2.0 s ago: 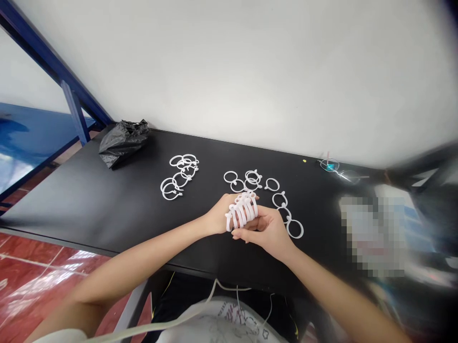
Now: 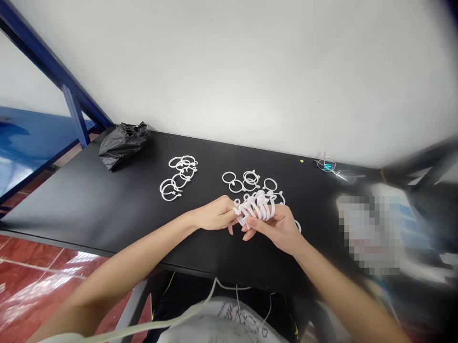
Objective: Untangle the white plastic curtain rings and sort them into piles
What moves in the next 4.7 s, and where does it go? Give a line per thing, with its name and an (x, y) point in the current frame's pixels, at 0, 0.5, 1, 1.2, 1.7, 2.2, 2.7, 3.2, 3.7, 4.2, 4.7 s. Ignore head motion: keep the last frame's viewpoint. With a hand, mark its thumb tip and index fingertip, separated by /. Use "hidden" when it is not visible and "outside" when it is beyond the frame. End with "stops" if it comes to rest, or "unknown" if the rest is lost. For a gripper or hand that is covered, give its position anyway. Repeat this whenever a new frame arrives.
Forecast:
bunch of white curtain rings: (255, 207) (253, 203) (255, 204) (253, 205) (245, 162) (184, 170) (186, 168) (186, 168) hidden hidden hidden
bunch of white curtain rings: hidden hidden hidden hidden hidden hidden hidden (285, 218) (290, 220) (286, 217) (280, 203)
left hand: (249, 212)/(234, 231) (241, 204)/(235, 211) (238, 203)/(234, 212) (239, 207)/(234, 214) (232, 236)/(226, 244) (244, 230)/(235, 231) (230, 178)/(231, 181) (233, 182)/(237, 181) (238, 190)/(239, 188) (230, 190)/(235, 186) (245, 175)/(256, 181)
right hand: (247, 222)/(246, 230) (251, 205)/(246, 220) (250, 210)/(245, 223) (241, 225)/(244, 223) (232, 175)/(238, 180) (189, 180)/(194, 177) (205, 166)/(205, 163) (285, 197)/(291, 196) (309, 222)/(301, 216) (291, 214)/(290, 214) (283, 200)/(281, 195)

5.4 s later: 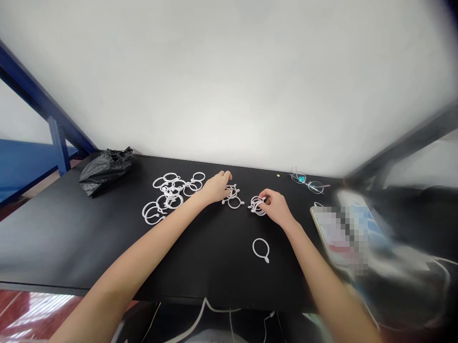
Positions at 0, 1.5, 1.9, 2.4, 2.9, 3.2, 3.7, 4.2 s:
bunch of white curtain rings: (258, 205) (232, 232) (225, 221) (220, 219) (224, 224) (223, 223) (218, 217) (216, 210)
white curtain ring: hidden (234, 200) (234, 200) (237, 204) (239, 207) (238, 207) (246, 199) (246, 199)
left hand: (225, 190)/(232, 182) (240, 229)/(244, 208) (229, 218)/(233, 212) (222, 210)/(232, 207) (223, 210)/(231, 216) (221, 211)/(225, 218) (233, 209)/(225, 208) (230, 197)/(239, 211)
right hand: (259, 203)/(260, 202) (238, 223)/(237, 222) (248, 205)/(245, 206) (238, 199)/(239, 202) (239, 205)/(249, 208) (233, 217)/(241, 216) (235, 217)/(237, 214) (223, 232)/(228, 205)

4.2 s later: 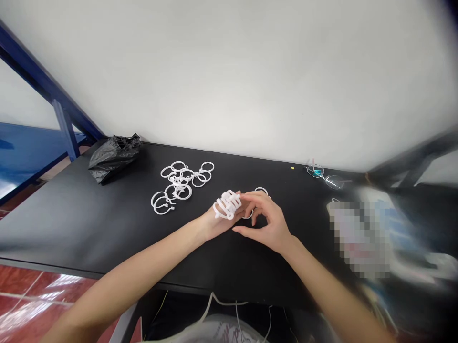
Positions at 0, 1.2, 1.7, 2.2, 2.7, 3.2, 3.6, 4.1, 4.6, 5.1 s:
bunch of white curtain rings: (228, 204) (240, 221) (238, 214) (236, 217) (242, 208) (175, 181) (175, 177) (175, 177) hidden hidden
small bunch of white curtain rings: hidden (240, 196) (240, 196) (240, 196) (240, 196) (240, 196) (240, 196) (240, 196) (240, 196) (242, 206)
white curtain ring: (260, 193) (260, 193) (260, 193) (260, 193) (260, 193) (261, 193) (261, 193) (261, 193) (259, 191) (247, 194)
left hand: (243, 191)/(253, 206) (240, 222)/(250, 213) (241, 217)/(243, 216) (246, 212)/(246, 220) (233, 211)/(243, 211) (179, 183)/(169, 189) (170, 177)/(167, 179) (161, 178)/(158, 176) (154, 172)/(149, 169) (236, 204)/(232, 194)
right hand: (235, 228)/(241, 200) (235, 226)/(230, 232) (233, 223)/(229, 229) (233, 233)/(228, 243) (235, 223)/(238, 219) (257, 192)/(256, 189) (258, 192)/(256, 191) (266, 193)/(268, 190) (262, 188)/(263, 192) (250, 191)/(247, 189)

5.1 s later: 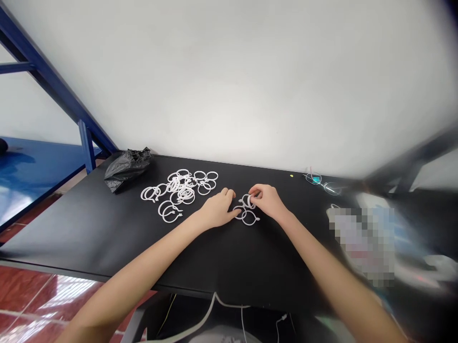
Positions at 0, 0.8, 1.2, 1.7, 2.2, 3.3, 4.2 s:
left hand: (239, 210)/(236, 201) (242, 201)/(240, 198) (246, 200)/(249, 204) (242, 195)/(254, 195) (261, 257)/(268, 248) (250, 214)/(235, 217) (239, 214)/(238, 218)
right hand: (252, 198)/(250, 196) (251, 210)/(251, 213) (249, 211)/(248, 205) (243, 219)/(245, 201) (255, 224)/(233, 209) (255, 222)/(252, 222) (241, 225)/(241, 227)

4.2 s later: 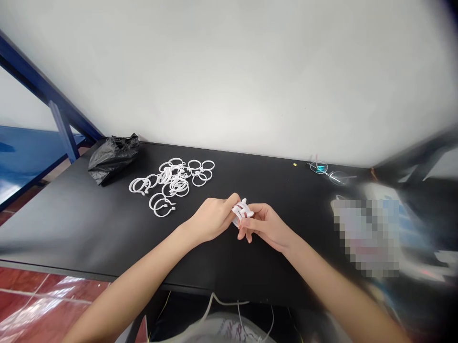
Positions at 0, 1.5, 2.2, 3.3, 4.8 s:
small bunch of white curtain rings: (242, 212) (237, 217) (257, 186) hidden hidden
pile of white curtain rings: (172, 182) (172, 182) (172, 182) (174, 183) (239, 205)
left hand: (236, 209)/(235, 212) (240, 214)/(240, 217) (202, 185)/(204, 180) (181, 171)/(184, 160) unknown
right hand: (238, 223)/(238, 224) (240, 219)/(237, 240) (251, 192)/(245, 194) (173, 190)/(183, 165) (244, 224)/(245, 187)

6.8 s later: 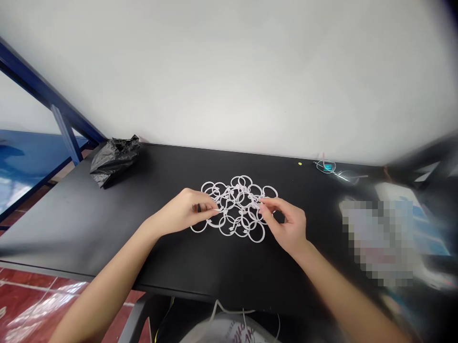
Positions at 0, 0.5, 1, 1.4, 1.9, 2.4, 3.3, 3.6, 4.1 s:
white curtain ring: hidden (227, 233) (228, 224) (220, 207) (181, 180) stops
white curtain ring: (198, 224) (198, 224) (198, 224) (198, 224) (198, 224) (196, 215) (230, 225) (230, 233) (175, 176)
left hand: (219, 212)/(218, 217) (236, 228)/(238, 223) (240, 241)/(234, 213) (231, 219)/(221, 203) (195, 183)/(183, 175) (197, 219)/(192, 219) (233, 217)/(245, 211) (243, 235)/(235, 229) (185, 173)/(180, 174)
right hand: (262, 207)/(257, 203) (243, 230)/(239, 228) (246, 231)/(244, 227) (242, 232)/(245, 214) (258, 216)/(257, 203) (260, 212)/(256, 204) (243, 229)/(236, 227) (243, 234)/(239, 235) (262, 215)/(254, 210)

